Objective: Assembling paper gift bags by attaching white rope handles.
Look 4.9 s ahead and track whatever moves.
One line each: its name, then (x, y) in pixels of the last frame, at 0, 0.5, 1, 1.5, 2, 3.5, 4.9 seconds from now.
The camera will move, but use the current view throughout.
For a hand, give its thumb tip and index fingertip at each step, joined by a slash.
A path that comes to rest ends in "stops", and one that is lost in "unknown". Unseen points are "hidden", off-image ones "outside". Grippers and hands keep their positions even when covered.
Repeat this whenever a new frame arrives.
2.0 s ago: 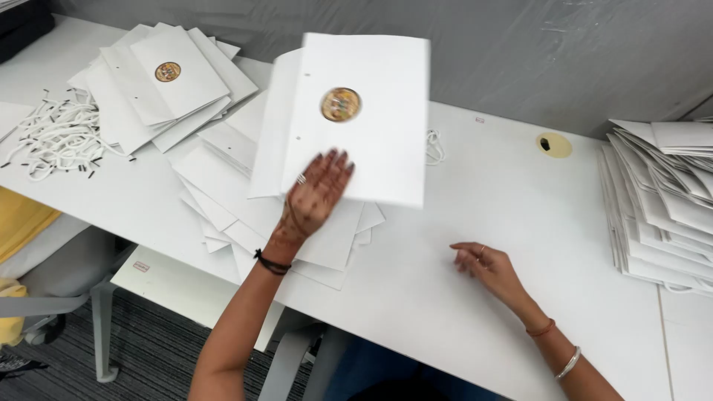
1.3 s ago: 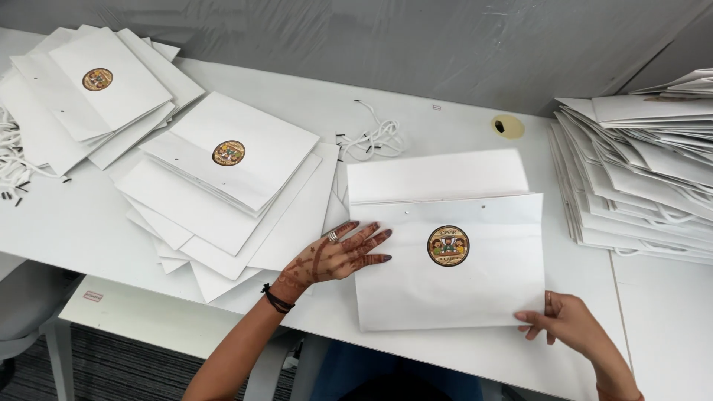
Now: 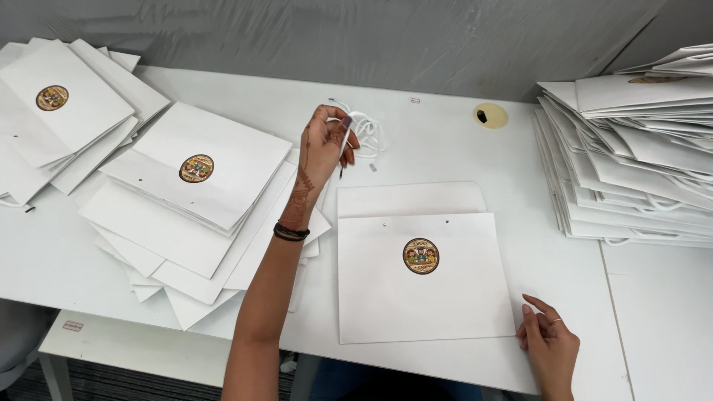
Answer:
white rope handle with black tips: (346, 136) (432, 310) (450, 285) (448, 282) (449, 276) (439, 272) (448, 276)
left hand: (344, 118)/(346, 118) (436, 273)/(434, 266) (414, 239)/(420, 229) (390, 217)/(390, 211) (394, 226)/(391, 216) (393, 217)/(387, 220) (390, 229)/(389, 223)
right hand: (525, 310)/(525, 299) (437, 288)/(443, 258) (430, 265)/(432, 250) (414, 235)/(415, 232) (407, 235)/(403, 227) (398, 233)/(398, 231) (401, 222)/(402, 218)

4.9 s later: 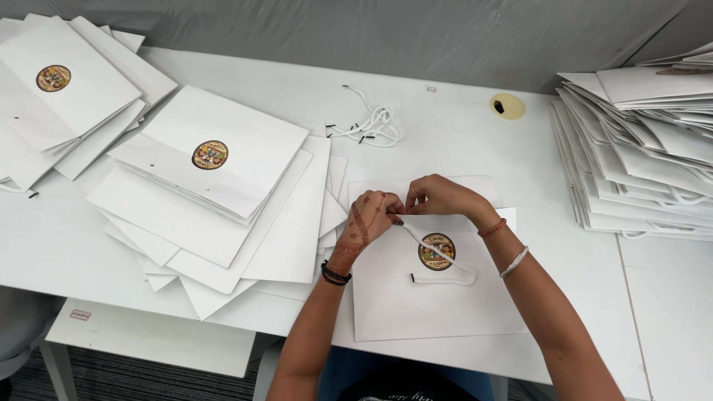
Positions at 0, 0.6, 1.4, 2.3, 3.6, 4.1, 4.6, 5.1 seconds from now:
white rope handle with black tips: (459, 268) (450, 258) (429, 288) (450, 256) (460, 254) (455, 259) stops
left hand: (401, 220)/(400, 214) (397, 213)/(399, 210) (395, 209)/(398, 208) (422, 205)/(410, 206) (457, 218)/(460, 210) (447, 205)/(459, 206) (452, 217)/(455, 215) (455, 211)/(450, 206)
right hand: (412, 213)/(413, 209) (414, 226)/(420, 220) (446, 379)/(447, 376) (514, 246)/(508, 242) (467, 222)/(476, 213) (463, 227)/(470, 214) (458, 235)/(465, 217) (465, 228)/(467, 210)

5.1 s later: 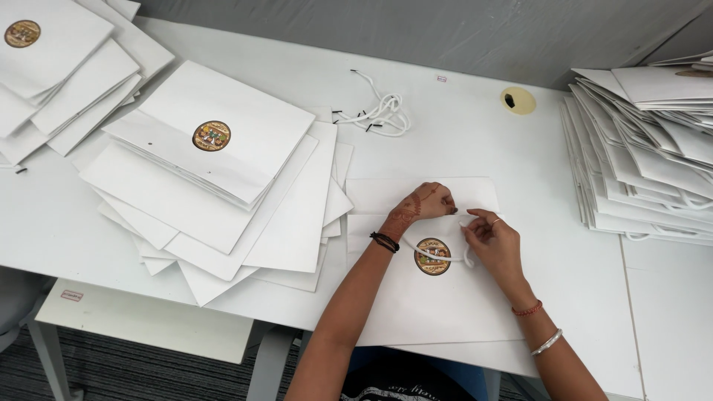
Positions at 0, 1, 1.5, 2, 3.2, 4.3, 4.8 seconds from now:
white paper gift bag with round logo: (432, 264) (444, 242) (505, 176) (510, 220) (430, 274) (482, 134) (481, 123)
white rope handle with black tips: (452, 260) (471, 240) (480, 244) (481, 289) hidden (464, 216) (457, 178)
white rope handle with black tips: hidden hidden hidden hidden (381, 109) (689, 125) (473, 240)
left hand: (455, 212)/(450, 207) (478, 207)/(479, 196) (437, 172)/(432, 156) (422, 208)/(420, 207) (360, 312)/(365, 310) (408, 152)/(414, 148) (397, 129)/(402, 123)
right hand: (465, 230)/(469, 212) (491, 213)/(507, 210) (550, 217)/(557, 227) (544, 269)/(557, 275) (397, 126)/(391, 125) (703, 127)/(672, 134) (484, 215)/(468, 212)

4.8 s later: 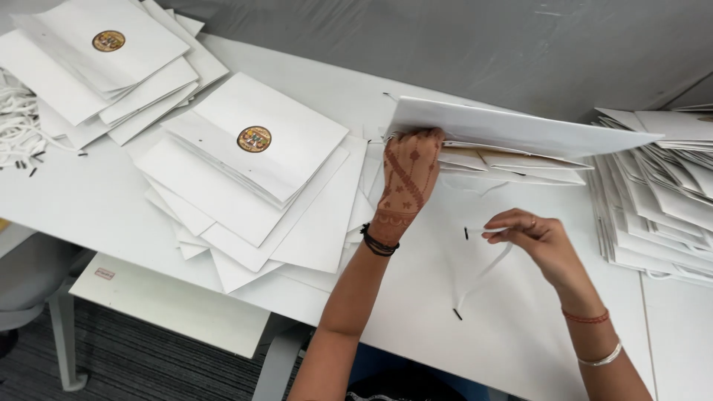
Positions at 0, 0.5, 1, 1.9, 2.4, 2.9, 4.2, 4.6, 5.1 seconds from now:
white rope handle with black tips: (486, 192) (475, 211) (474, 210) (476, 219) (471, 222) (474, 221) (479, 222) stops
white rope handle with black tips: (496, 254) (480, 264) (480, 269) (453, 221) (449, 223) (450, 217) (465, 215) stops
left hand: (433, 143)/(439, 138) (435, 150)/(440, 146) (435, 153)/(441, 149) (434, 157)/(438, 154) (436, 160)/(438, 155) (432, 161)/(437, 157) (432, 163)/(436, 163) (433, 165)/(438, 163) (442, 165)/(448, 162)
right hand: (508, 231)/(492, 227) (474, 248)/(468, 242) (464, 249)/(460, 245) (470, 170)/(468, 162) (463, 165)/(473, 168) (482, 170)/(480, 158) (468, 170)/(464, 163) (469, 173)/(468, 168) (464, 166)/(469, 157)

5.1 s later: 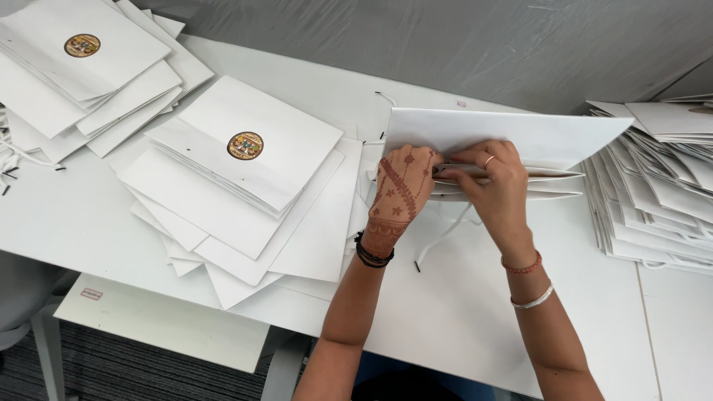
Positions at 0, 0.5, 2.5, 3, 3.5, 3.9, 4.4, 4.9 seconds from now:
white paper gift bag with round logo: (499, 150) (498, 149) (487, 165) (482, 171) (476, 171) (475, 168) (464, 168) (467, 167)
white rope handle with black tips: (472, 222) (474, 221) (460, 226) (453, 229) (456, 226) (450, 222) hidden hidden
white rope handle with black tips: (460, 217) (459, 208) hidden (485, 242) (467, 229) (469, 228) (474, 237) (474, 240)
left hand: (430, 166)/(436, 162) (431, 170)/(436, 171) (410, 166)/(420, 165) (403, 170)/(415, 169) (399, 175)/(416, 171) (445, 175)/(427, 160) (464, 189)/(475, 190) (465, 199)/(481, 200)
right hand: (452, 167)/(457, 157) (461, 175)/(451, 176) unknown

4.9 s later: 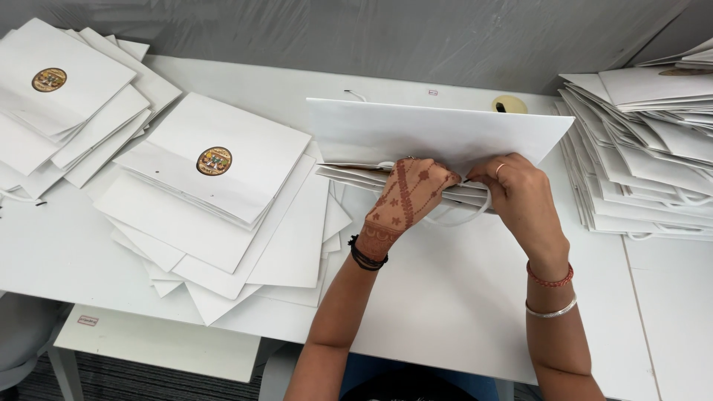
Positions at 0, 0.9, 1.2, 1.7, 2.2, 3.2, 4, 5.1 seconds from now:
white paper gift bag with round logo: (437, 148) (438, 154) (435, 154) (434, 153) (432, 151) (438, 155) (466, 150) (496, 86)
white rope handle with black tips: hidden hidden hidden hidden hidden hidden (460, 205) (491, 149)
white rope handle with black tips: (451, 223) (453, 226) (451, 220) (451, 221) (449, 218) (477, 200) (536, 132) (483, 134)
left hand: (440, 182)/(455, 181) (442, 177)/(455, 170) (438, 172)/(451, 156) (442, 170)/(454, 165) (439, 169)/(452, 164) (443, 171)/(452, 165) (376, 164)/(369, 145) (413, 131)/(402, 127)
right hand: (488, 173)/(474, 172) (481, 175)/(468, 158) (473, 177)/(467, 162) (464, 172)/(468, 179) (459, 180)/(466, 172) (492, 162)/(495, 158) (575, 164)/(594, 124) (518, 136)/(558, 100)

